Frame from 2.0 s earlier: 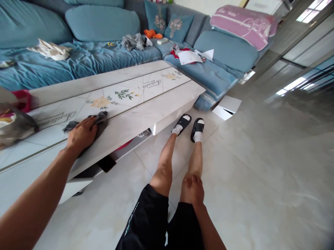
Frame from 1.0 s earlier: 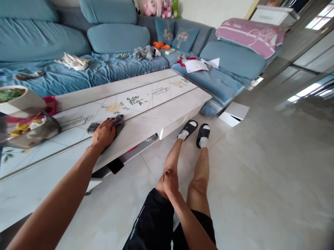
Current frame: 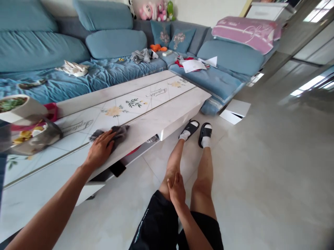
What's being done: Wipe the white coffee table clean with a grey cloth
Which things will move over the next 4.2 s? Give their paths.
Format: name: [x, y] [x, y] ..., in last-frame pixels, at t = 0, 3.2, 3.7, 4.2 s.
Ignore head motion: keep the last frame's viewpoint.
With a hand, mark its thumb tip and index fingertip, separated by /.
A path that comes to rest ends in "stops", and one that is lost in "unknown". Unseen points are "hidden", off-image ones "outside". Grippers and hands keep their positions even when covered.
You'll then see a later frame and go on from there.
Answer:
grey cloth: [114, 136] [158, 115] [67, 153] [137, 118]
left hand: [113, 140]/[117, 131] [161, 116]/[163, 110] [77, 147]/[77, 140] [133, 123]/[125, 111]

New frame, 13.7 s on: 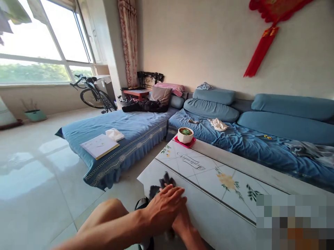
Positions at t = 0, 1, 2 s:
grey cloth: hidden [202, 186] [202, 222]
clear container of food scraps: [300, 235] [300, 235] outside
left hand: [180, 211]/[187, 200] [171, 185]/[180, 178] [205, 208]/[204, 191]

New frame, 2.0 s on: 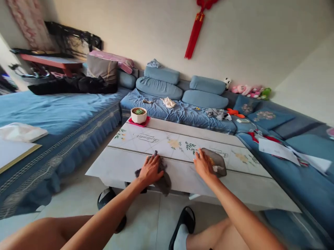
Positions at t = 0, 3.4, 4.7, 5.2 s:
grey cloth: [159, 178] [121, 156] [152, 126] [152, 121]
white pot with succulent: [139, 115] [138, 115] hidden [204, 134]
pink plastic tray: [139, 123] [137, 122] hidden [197, 138]
left hand: [160, 168]/[159, 156] [124, 149]/[125, 141] [153, 121]/[152, 120] [154, 118]/[153, 119]
right hand: [195, 158]/[195, 151] [142, 112]/[144, 114] unknown

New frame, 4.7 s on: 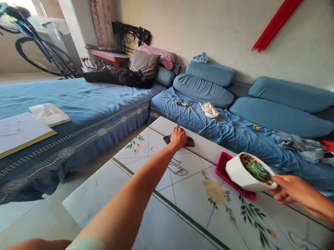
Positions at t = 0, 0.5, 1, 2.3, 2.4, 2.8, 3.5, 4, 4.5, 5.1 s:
grey cloth: [180, 140] [183, 134] [150, 143] [169, 152] [165, 138] [187, 162] [179, 158] [197, 158] [176, 141] [160, 131]
left hand: [185, 135]/[183, 132] [186, 130]/[185, 130] [153, 138]/[155, 134] [174, 149]/[180, 144] [170, 135]/[173, 131] [191, 164]/[201, 160] [183, 154]/[192, 151] [201, 152]/[205, 148] [180, 139]/[181, 134] [162, 129]/[163, 125]

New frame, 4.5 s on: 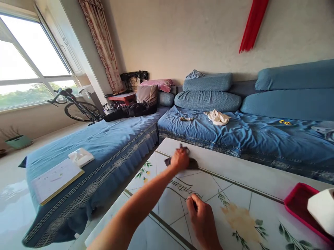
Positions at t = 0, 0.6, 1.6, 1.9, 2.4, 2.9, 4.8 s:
grey cloth: [184, 162] [166, 154] [163, 152] [160, 165] [163, 160] [163, 158] [226, 167]
left hand: [187, 159]/[187, 153] [167, 152]/[168, 147] [165, 150]/[166, 145] [162, 158]/[165, 152] [165, 154]/[165, 150] [165, 153]/[167, 149] [228, 162]/[230, 157]
right hand: [188, 198]/[191, 210] [188, 197]/[192, 211] [186, 199]/[191, 212] [185, 199]/[190, 212] [185, 199]/[190, 213] [186, 199]/[190, 212] [210, 194]/[208, 211]

